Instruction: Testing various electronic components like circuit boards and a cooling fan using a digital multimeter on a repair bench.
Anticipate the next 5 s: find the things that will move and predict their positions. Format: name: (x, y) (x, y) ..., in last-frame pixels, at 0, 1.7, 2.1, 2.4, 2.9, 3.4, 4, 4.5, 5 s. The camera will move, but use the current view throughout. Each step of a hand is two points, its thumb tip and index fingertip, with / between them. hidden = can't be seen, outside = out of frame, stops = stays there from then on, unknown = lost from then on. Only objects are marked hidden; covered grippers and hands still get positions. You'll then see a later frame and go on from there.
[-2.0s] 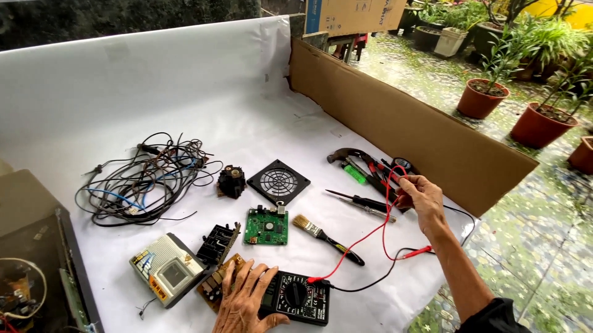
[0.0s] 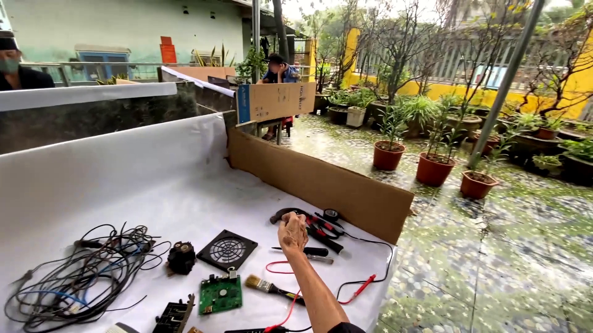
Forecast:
black digital multimeter: (255, 331) outside outside outside stops
red test probe with lead: (364, 286) (364, 286) (364, 286) (364, 286) (364, 286) (364, 286) (376, 279) (395, 289) outside
clear tester screwdriver: (320, 259) (316, 264) (323, 264) (307, 270) (319, 266) stops
right hand: (284, 222)/(283, 220) (325, 270)/(323, 266) (335, 260)/(334, 256) (323, 271)/(324, 264) (350, 256)/(350, 250) (379, 275)/(385, 279) (378, 287)/(379, 276) (393, 296)/(395, 290) outside

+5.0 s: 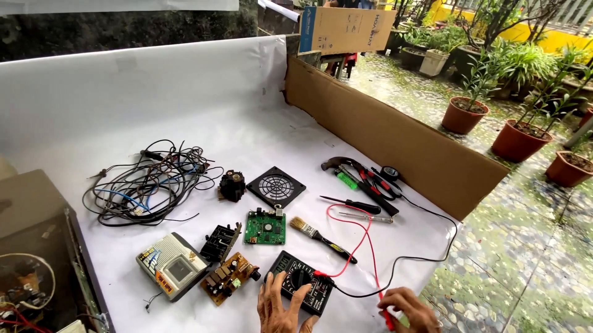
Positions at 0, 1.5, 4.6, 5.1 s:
red test probe with lead: (386, 314) (352, 310) stops
black test probe with lead: (389, 184) (389, 184) (389, 179) (397, 175)
left hand: (318, 318)/(310, 285) (283, 300)/(282, 275) unknown
right hand: (381, 310)/(378, 306) (353, 287)/(351, 287) (398, 184)/(395, 183) (407, 182)/(405, 184)

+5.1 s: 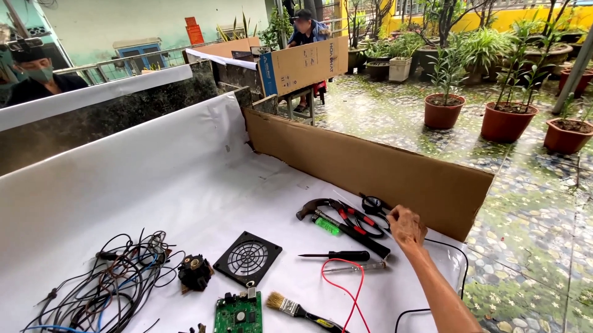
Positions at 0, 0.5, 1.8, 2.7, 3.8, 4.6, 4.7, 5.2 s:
black test probe with lead: (380, 209) outside outside outside outside outside outside outside
right hand: (391, 216)/(391, 219) outside outside outside outside outside outside outside

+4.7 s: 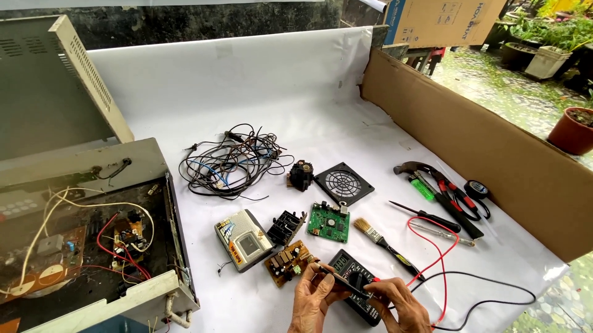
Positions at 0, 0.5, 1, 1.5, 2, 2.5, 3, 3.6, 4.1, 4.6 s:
black test probe with lead: (348, 286) (346, 284) (354, 287) (347, 284) (345, 282) (346, 280) (347, 281) (341, 277) (352, 304) (371, 317)
left hand: (333, 272)/(330, 270) (335, 272)/(334, 272) (332, 271)/(331, 270) (335, 272)/(334, 272) (338, 274)/(337, 273) (339, 274)/(335, 273) (334, 272)/(333, 272) (321, 267)/(321, 265) (343, 283)/(345, 281) (367, 324)/(380, 314)
right hand: (370, 301)/(365, 288) (366, 312)/(360, 285) (382, 300)/(381, 295) (361, 303)/(364, 286) (358, 300)/(356, 283) (350, 288)/(348, 276) (354, 296)/(355, 273) (366, 295)/(369, 287) (401, 265)/(374, 264) (431, 320)/(433, 317)

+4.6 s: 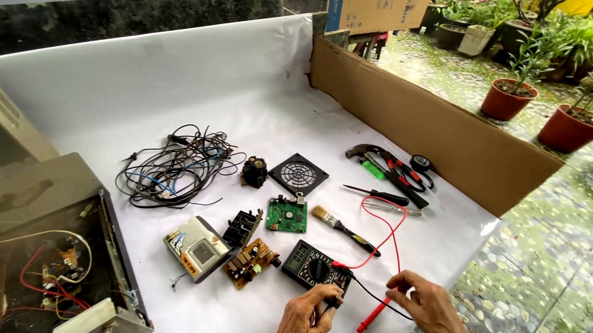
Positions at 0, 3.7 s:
left hand: (330, 311)/(340, 299) (323, 290)/(332, 290)

